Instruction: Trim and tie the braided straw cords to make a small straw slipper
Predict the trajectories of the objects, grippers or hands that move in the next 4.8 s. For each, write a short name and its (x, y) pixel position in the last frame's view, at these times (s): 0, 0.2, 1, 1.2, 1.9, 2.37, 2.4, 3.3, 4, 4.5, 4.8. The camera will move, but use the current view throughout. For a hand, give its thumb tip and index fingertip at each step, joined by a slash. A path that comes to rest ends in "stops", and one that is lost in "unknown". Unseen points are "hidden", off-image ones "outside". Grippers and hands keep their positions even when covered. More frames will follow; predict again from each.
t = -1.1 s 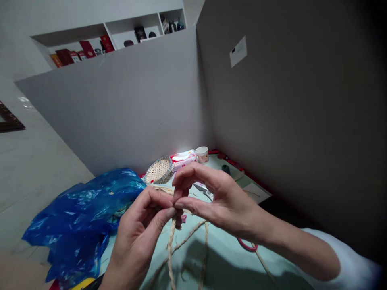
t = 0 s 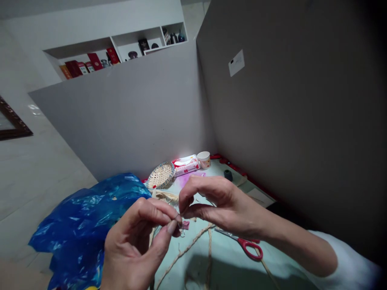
braided straw cord: (151, 242) (152, 241) (147, 248) (169, 230) (152, 242) (169, 219) (169, 219) (165, 217) (162, 243) (176, 242) (176, 245)
right hand: (183, 214)/(184, 215) (186, 216)/(186, 223) (182, 218)/(181, 219) (178, 220)/(179, 219) (181, 211)/(179, 216) (184, 205)/(181, 211) (185, 205)/(180, 211) (187, 218)/(180, 225) (186, 207)/(183, 213) (181, 195)/(181, 194) (184, 198)/(186, 210)

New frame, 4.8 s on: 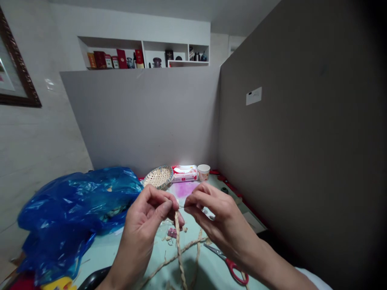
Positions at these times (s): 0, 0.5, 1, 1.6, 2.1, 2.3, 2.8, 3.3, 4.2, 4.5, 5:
braided straw cord: (178, 246) (177, 244) (184, 249) (178, 248) (181, 253) (181, 255) (185, 257) (185, 258) (191, 258) (186, 259) (189, 263)
left hand: (174, 197)/(172, 208) (176, 199)/(171, 211) (175, 202)/(171, 214) (174, 197)/(173, 205) (181, 201)/(173, 205) (183, 205)/(173, 208) (183, 207)/(182, 210) (180, 213)/(179, 218) (186, 214)/(189, 222) (184, 214)/(183, 220) (185, 218)/(183, 222)
right hand: (190, 204)/(190, 215) (188, 202)/(186, 211) (190, 206)/(188, 217) (187, 201)/(189, 209) (186, 206)/(187, 212) (185, 208)/(186, 214) (187, 212)/(185, 217) (185, 216)/(182, 222) (189, 204)/(184, 201) (190, 205)/(188, 210) (188, 219)/(189, 222)

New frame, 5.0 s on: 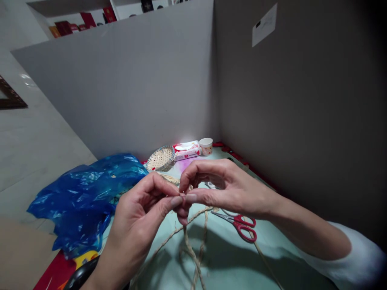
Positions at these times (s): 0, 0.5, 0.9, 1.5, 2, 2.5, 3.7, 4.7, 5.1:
braided straw cord: (187, 242) (182, 245) (181, 241) (189, 246) (177, 242) (166, 235) (173, 235) (176, 280) (174, 274)
left hand: (182, 194)/(178, 199) (184, 197)/(179, 203) (186, 197)/(183, 205) (183, 195)/(180, 201) (179, 191)/(177, 196) (179, 184)/(177, 194) (176, 187)/(176, 190) (187, 216)/(186, 217) (184, 213)/(185, 218)
right hand: (181, 196)/(184, 200) (182, 203)/(180, 204) (181, 196)/(190, 203) (184, 187)/(186, 181) (180, 196)/(182, 198) (178, 204)/(180, 205) (175, 190)/(183, 192) (189, 217)/(187, 220) (189, 217)/(190, 221)

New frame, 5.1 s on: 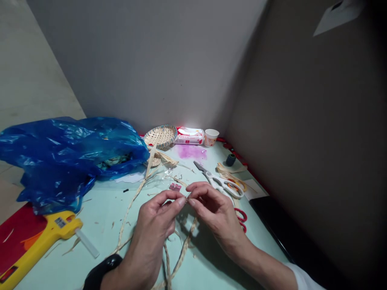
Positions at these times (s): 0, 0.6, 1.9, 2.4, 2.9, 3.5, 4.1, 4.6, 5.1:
braided straw cord: (167, 251) (166, 249) (162, 256) (163, 252) (163, 253) (161, 256) (157, 272) (155, 248) (160, 247)
left hand: (186, 195)/(184, 200) (187, 193)/(181, 192) (191, 201)/(190, 205) (185, 193)/(182, 191) (185, 192)/(180, 189) (190, 198)/(189, 200) (194, 209)/(195, 214) (190, 194)/(188, 194) (194, 199)/(191, 200)
right hand: (190, 200)/(191, 204) (189, 200)/(190, 202) (199, 197)/(196, 200) (188, 207)/(188, 201) (194, 201)/(191, 199) (199, 204)/(197, 211) (199, 205)/(195, 209) (202, 204)/(198, 197) (197, 198)/(193, 195)

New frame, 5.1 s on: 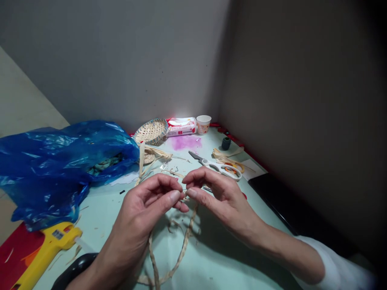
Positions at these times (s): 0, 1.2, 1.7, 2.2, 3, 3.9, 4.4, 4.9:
braided straw cord: (151, 246) (156, 243) (157, 241) (160, 240) (163, 244) (167, 245) (168, 247) (171, 247)
left hand: (184, 190)/(181, 191) (187, 194)/(185, 199) (187, 194)/(179, 198) (189, 201)/(188, 203) (185, 197)/(185, 204) (189, 197)/(187, 205) (189, 197)/(188, 205) (193, 200)/(188, 205)
right hand: (188, 189)/(184, 186) (189, 200)/(193, 206) (191, 198)/(191, 203) (187, 203)/(188, 192) (190, 200)/(188, 199) (191, 202)/(193, 205) (192, 204)/(194, 205) (191, 204)/(197, 207)

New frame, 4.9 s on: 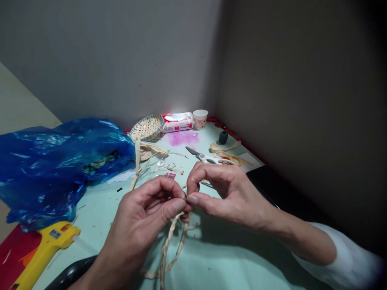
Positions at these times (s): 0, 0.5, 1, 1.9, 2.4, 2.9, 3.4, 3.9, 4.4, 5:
braided straw cord: (167, 242) (166, 242) (155, 236) (162, 241) (165, 241) (170, 238) (173, 237) (169, 235) (171, 241) (182, 235)
left hand: (188, 195)/(184, 199) (184, 191)/(182, 196) (182, 184)/(171, 180) (187, 192)/(179, 195) (182, 198)/(184, 204) (181, 194)/(187, 199) (179, 185)/(175, 176) (175, 181)/(171, 180) (172, 186)/(158, 201) (173, 181)/(166, 180)
right hand: (187, 198)/(192, 202) (185, 195)/(185, 194) (183, 190)/(183, 192) (186, 198)/(189, 203) (187, 201)/(190, 206) (193, 197)/(195, 203) (188, 188)/(190, 193) (194, 203)/(181, 206) (192, 203)/(186, 206) (183, 189)/(179, 189)

